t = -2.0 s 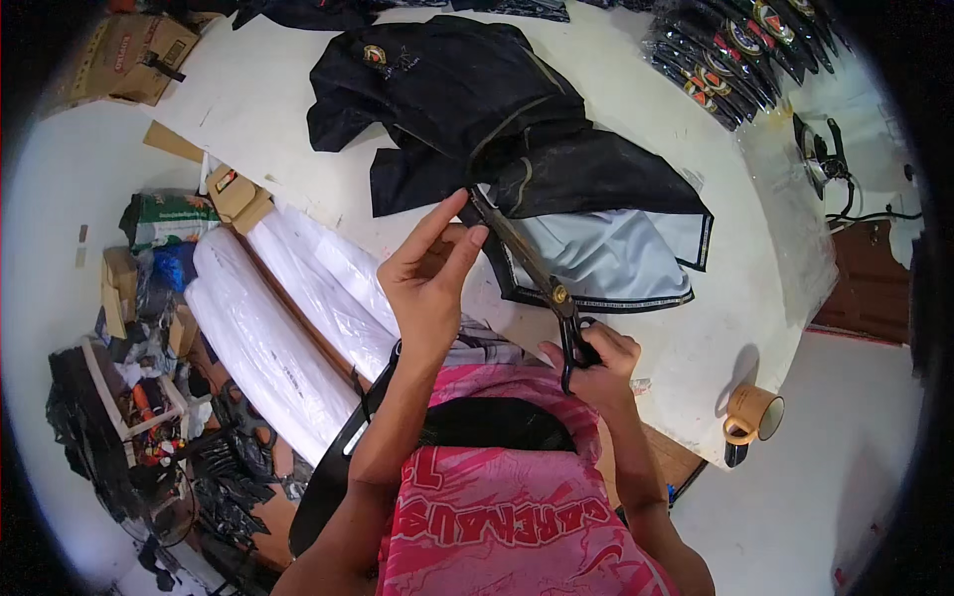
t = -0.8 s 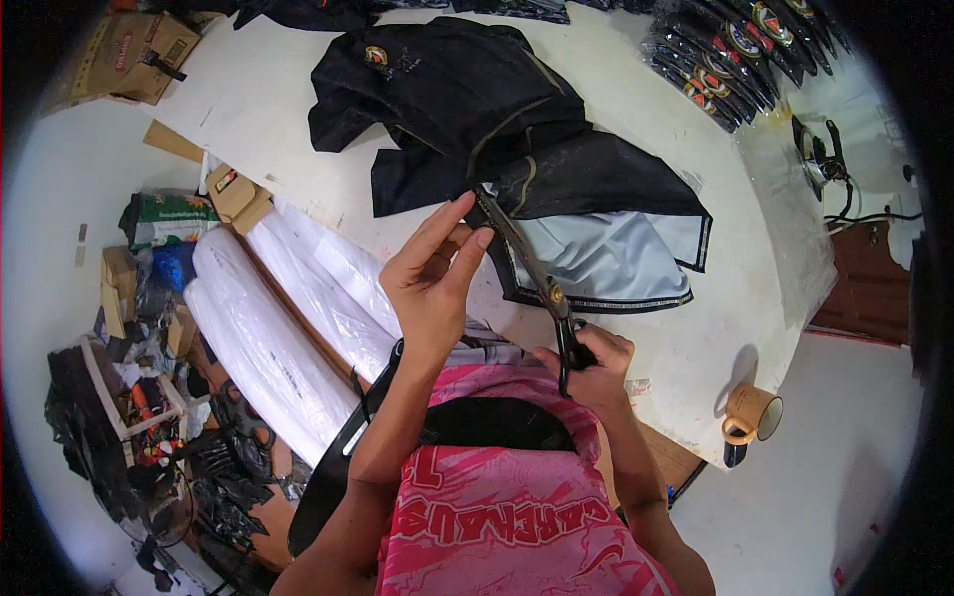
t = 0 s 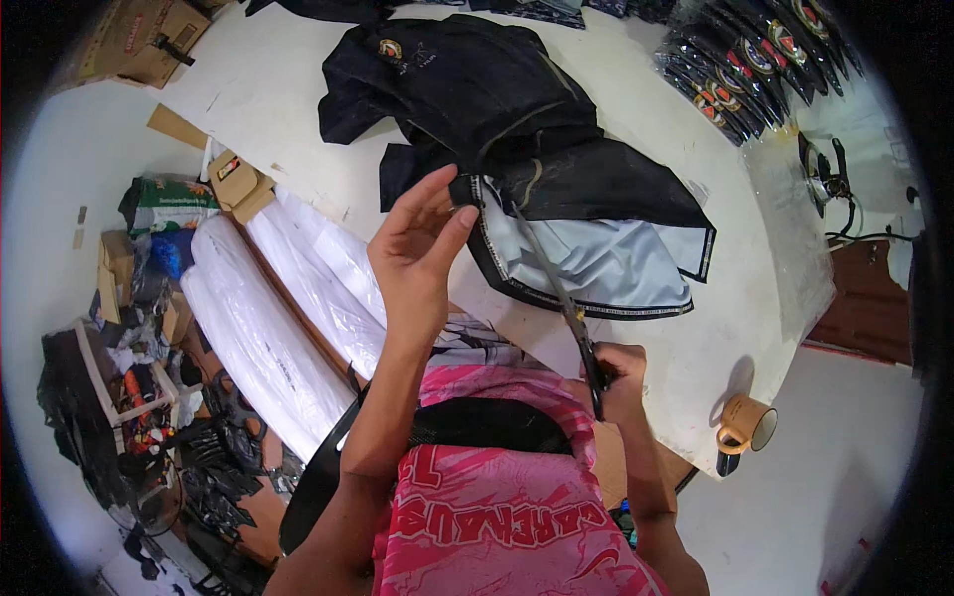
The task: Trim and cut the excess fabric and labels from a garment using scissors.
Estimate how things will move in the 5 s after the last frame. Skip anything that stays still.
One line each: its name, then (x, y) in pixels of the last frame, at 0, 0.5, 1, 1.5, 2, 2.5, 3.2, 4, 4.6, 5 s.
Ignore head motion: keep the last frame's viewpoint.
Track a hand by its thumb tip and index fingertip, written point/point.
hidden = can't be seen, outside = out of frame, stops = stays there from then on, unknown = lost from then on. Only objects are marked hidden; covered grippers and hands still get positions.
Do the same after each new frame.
large black-handled scissors: (571, 310) (599, 299) (605, 289) (609, 290) (612, 293) (616, 295) (592, 260) (595, 305) (599, 309) (625, 297)
black army long-sleeve shirt: (510, 149) (509, 148) (511, 135) (517, 132) (521, 132) (520, 135) (503, 148) (515, 145) stops
left hand: (472, 213)/(449, 170) (464, 181)/(449, 164) (492, 166)/(477, 129) (505, 168)/(491, 128) (508, 168)/(494, 128) (511, 168)/(497, 130) (459, 206)/(460, 186) (536, 224)/(514, 162) (536, 222)/(521, 164) (523, 219)/(502, 160)
right hand: (559, 382)/(592, 378) (610, 384)/(626, 364) (631, 381)/(633, 356) (627, 373)/(641, 362) (624, 371)/(640, 362) (628, 373)/(645, 366) (563, 353)/(590, 338) (564, 372)/(602, 365) (570, 366)/(611, 376) (582, 359)/(615, 371)

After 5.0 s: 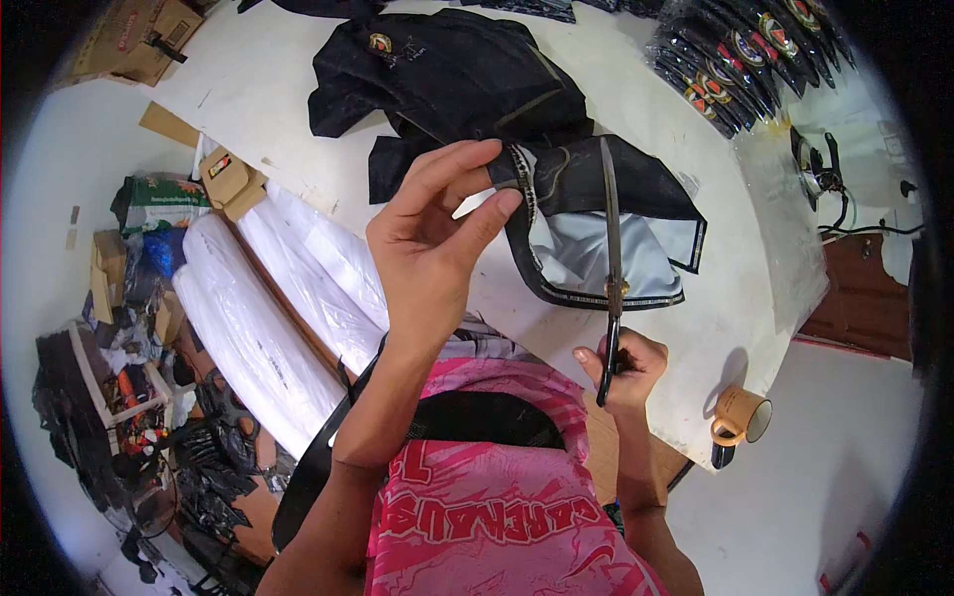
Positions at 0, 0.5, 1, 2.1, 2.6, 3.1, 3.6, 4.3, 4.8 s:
large black-handled scissors: (616, 286) (653, 244) (723, 260) (628, 191) (609, 192) (602, 192) (600, 191) (600, 187) (726, 219)
black army long-sleeve shirt: (504, 128) (494, 162) (519, 165) (516, 145) (514, 152) (511, 149) (512, 158) (512, 158) (528, 159)
left hand: (509, 204)/(488, 145) (384, 239)/(374, 217) (381, 210)/(370, 191) (512, 201)/(518, 180) (527, 222)/(522, 209) (505, 232)/(501, 219) (546, 342)/(552, 334) (562, 344)/(574, 308) (584, 243)/(593, 228)
right hand: (573, 350)/(606, 361) (611, 307)/(630, 314) (683, 299)/(688, 295) (605, 244)/(620, 245) (593, 247)/(611, 247) (589, 248)/(609, 251) (588, 248)/(607, 250) (588, 246)/(606, 250) (689, 254)/(694, 266)

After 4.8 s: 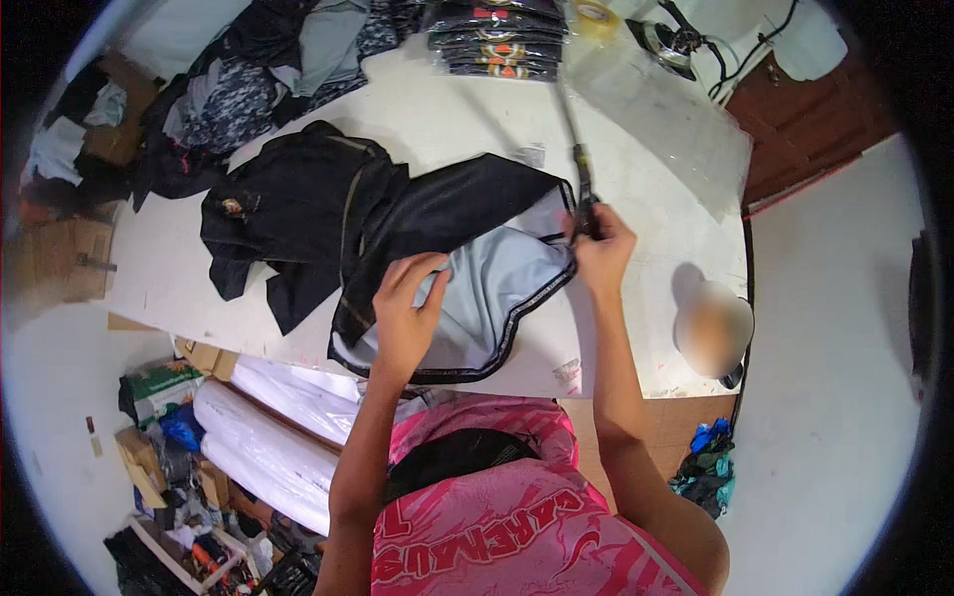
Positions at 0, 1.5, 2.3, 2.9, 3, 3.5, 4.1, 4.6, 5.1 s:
large black-handled scissors: (580, 161) (385, 161) (460, 117) (426, 217) (437, 224) (450, 230) (461, 229) (464, 224) (467, 224)
black army long-sleeve shirt: (380, 231) (327, 238) (331, 230) (322, 261) (318, 260) (322, 257) (324, 256) (326, 257) (335, 258)
left hand: (444, 279)/(442, 262) (363, 271)/(354, 250) (370, 263)/(340, 248) (263, 224)/(240, 217) (257, 216)/(235, 212) (253, 214)/(229, 213) (250, 210)/(227, 212) (258, 212)/(231, 210) (272, 212)/(247, 208)
right hand: (564, 217)/(577, 224) (383, 278)/(399, 247) (419, 239)/(443, 222) (504, 281)/(496, 270) (520, 273)/(512, 264) (532, 277)/(499, 228) (530, 279)/(539, 258) (543, 270)/(539, 258) (543, 277)/(537, 259)

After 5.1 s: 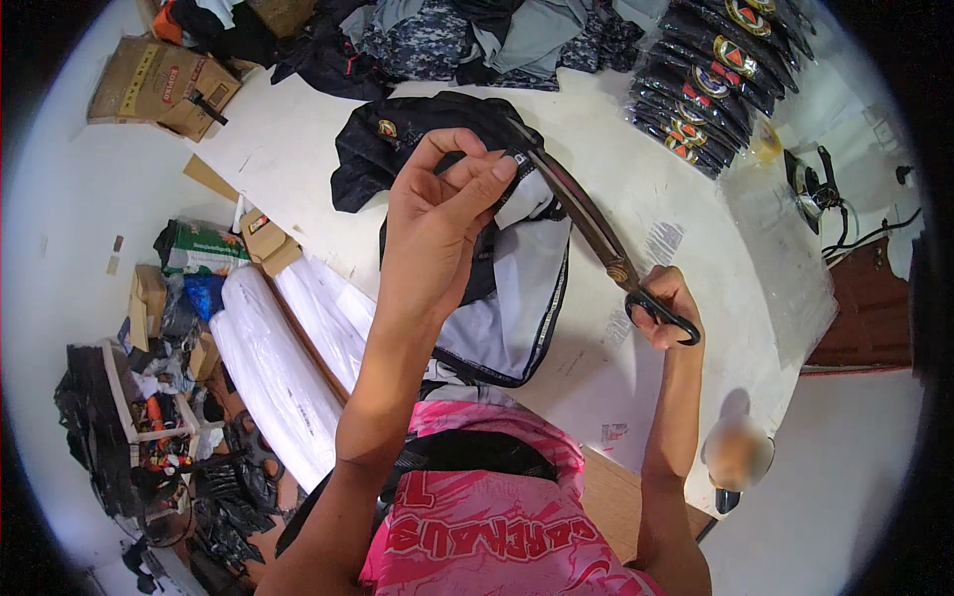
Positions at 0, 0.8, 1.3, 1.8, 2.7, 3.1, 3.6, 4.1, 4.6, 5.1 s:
large black-handled scissors: (617, 268) (641, 183) (665, 188) (714, 201) (708, 185) (702, 186) (700, 184) (662, 211) (656, 227) (658, 228)
black army long-sleeve shirt: (484, 231) (522, 195) (495, 204) (500, 207) (496, 208) (501, 211) (497, 211) (488, 167) (420, 150) (411, 154)
left hand: (504, 167)/(478, 147) (501, 205)/(498, 185) (579, 278)/(579, 261) (593, 283)/(594, 273) (594, 294)/(596, 280) (595, 297)/(598, 284) (590, 297)/(594, 286) (541, 198)/(550, 188) (535, 135)/(546, 125) (532, 132)/(545, 123)
right hand: (659, 345)/(652, 326) (577, 265)/(610, 258) (590, 290)/(631, 271) (612, 272)/(657, 267) (625, 273)/(664, 261) (621, 283)/(662, 265) (625, 277)/(659, 263) (624, 302)/(675, 298) (625, 298)/(678, 290) (630, 291)/(679, 292)

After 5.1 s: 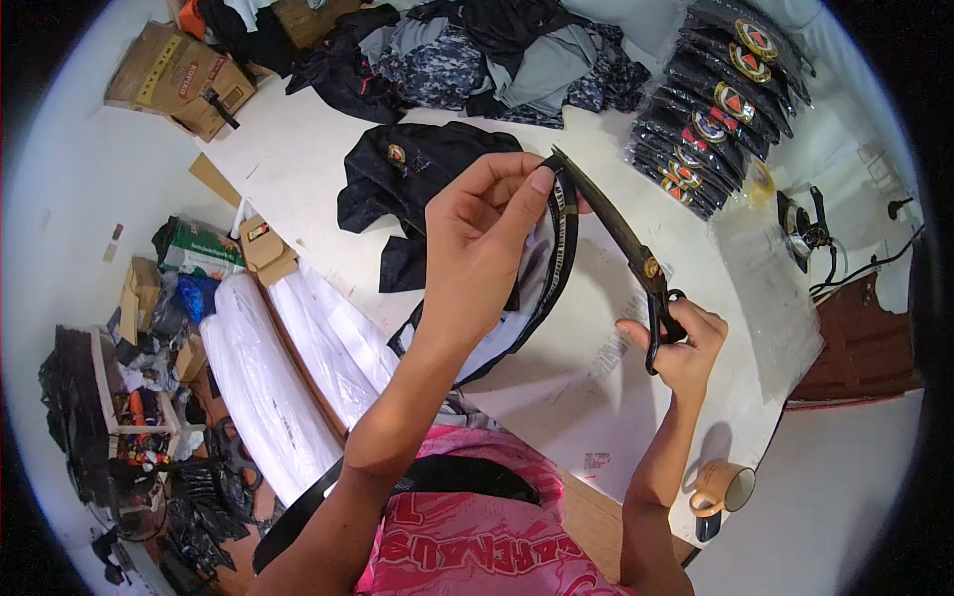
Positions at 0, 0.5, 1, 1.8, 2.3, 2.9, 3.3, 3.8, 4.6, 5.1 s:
large black-handled scissors: (648, 268) (671, 242) (726, 234) (737, 235) (676, 230) (702, 220) (822, 286) (830, 242) (866, 132) hidden
black army long-sleeve shirt: (429, 186) (458, 207) (475, 254) (494, 257) (492, 259) (489, 255) (521, 243) (508, 222) (530, 234) (545, 218)
left hand: (541, 176)/(553, 168) (579, 241)/(588, 229) (576, 328)/(576, 307) (589, 319)/(588, 306) (594, 296)/(594, 297) (582, 331)/(592, 285) (386, 265)/(391, 242) (417, 248)/(406, 236) (515, 362)/(528, 331) (366, 196)/(376, 188)
right hand: (619, 326)/(665, 328) (614, 326)/(651, 326) (652, 294)/(681, 305) (669, 291)/(695, 303) (626, 303)/(652, 306) (657, 293)/(676, 299) (771, 296)/(778, 309) (783, 249)/(791, 267) (812, 152)/(827, 172) (848, 85)/(841, 85)

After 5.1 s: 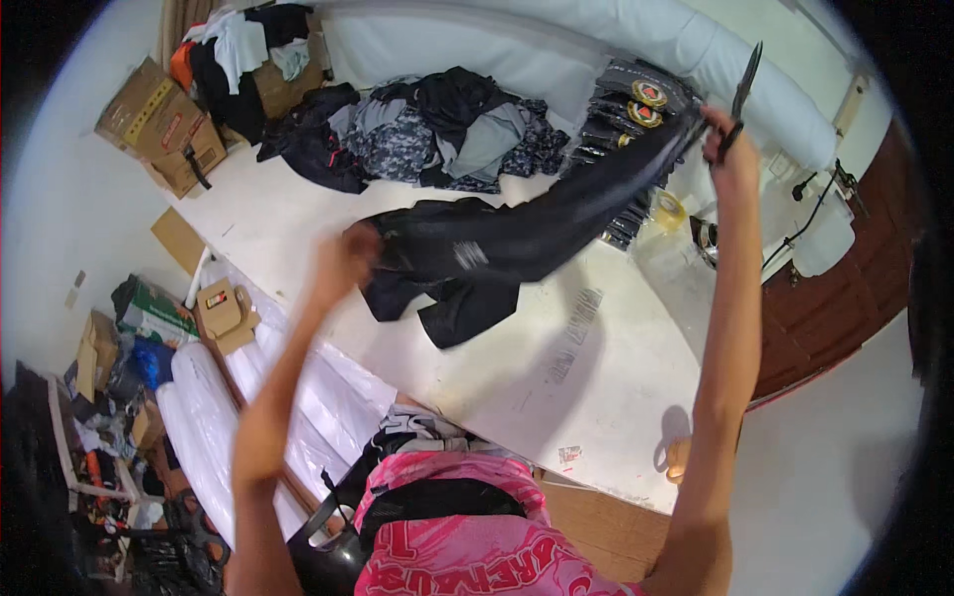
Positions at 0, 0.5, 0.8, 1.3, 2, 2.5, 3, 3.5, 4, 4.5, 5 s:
large black-handled scissors: (738, 107) (722, 14) outside hidden (767, 201) (507, 282) (519, 271) (506, 283) (512, 264) (513, 273) (500, 289)
black army long-sleeve shirt: (499, 246) (461, 76) (451, 105) outside (528, 286) (487, 290) (496, 294) (501, 308) (498, 278) (494, 293) (494, 289)

